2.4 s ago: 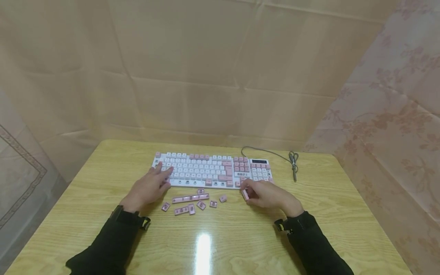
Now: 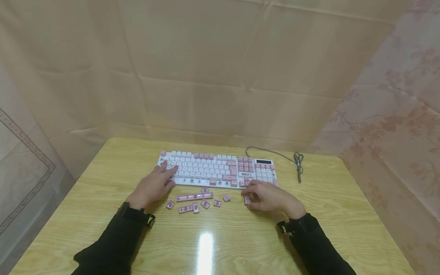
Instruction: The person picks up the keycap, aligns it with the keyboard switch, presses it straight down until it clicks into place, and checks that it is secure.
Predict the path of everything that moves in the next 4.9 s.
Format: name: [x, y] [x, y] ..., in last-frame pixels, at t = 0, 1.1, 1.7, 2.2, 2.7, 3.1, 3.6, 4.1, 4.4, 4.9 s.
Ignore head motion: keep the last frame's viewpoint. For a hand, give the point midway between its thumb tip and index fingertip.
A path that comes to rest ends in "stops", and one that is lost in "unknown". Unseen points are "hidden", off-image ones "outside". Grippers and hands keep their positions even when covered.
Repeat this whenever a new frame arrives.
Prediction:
oblong pink keycap: [247, 199] [258, 184] [266, 179] [270, 177] [274, 174] stops
right hand: [245, 200] [258, 186] [265, 180] [268, 178] [273, 174] stops

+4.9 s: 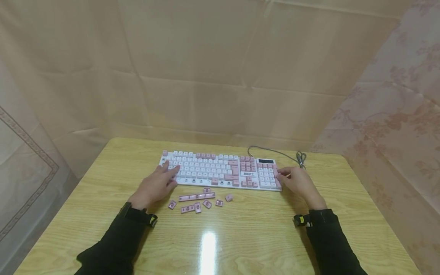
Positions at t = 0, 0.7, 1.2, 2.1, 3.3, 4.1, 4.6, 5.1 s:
right hand: [277, 175] [277, 174] [278, 174] [277, 173] [277, 175] [274, 174] [269, 180] [268, 180]

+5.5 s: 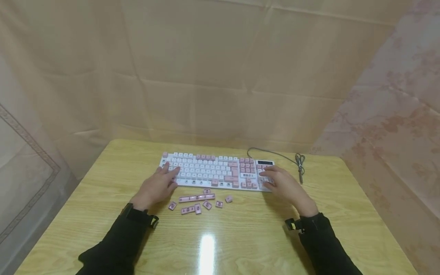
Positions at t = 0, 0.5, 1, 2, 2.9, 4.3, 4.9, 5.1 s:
small pink keycap: [228, 199] [228, 199] [228, 199] [229, 199] [230, 186] stops
right hand: [262, 179] [236, 193] [225, 200] [227, 201] [229, 187] [228, 184] [228, 185] [231, 185]

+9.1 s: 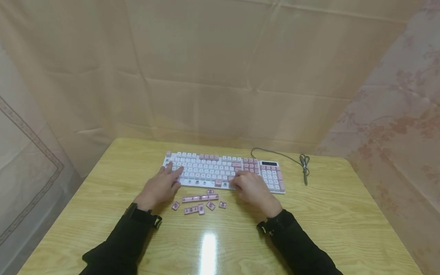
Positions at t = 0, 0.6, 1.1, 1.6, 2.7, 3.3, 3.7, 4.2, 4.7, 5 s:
right hand: [236, 186] [233, 185] [235, 185] [233, 186] [234, 191] [232, 190] [229, 189] [223, 198] [221, 207] [220, 209]

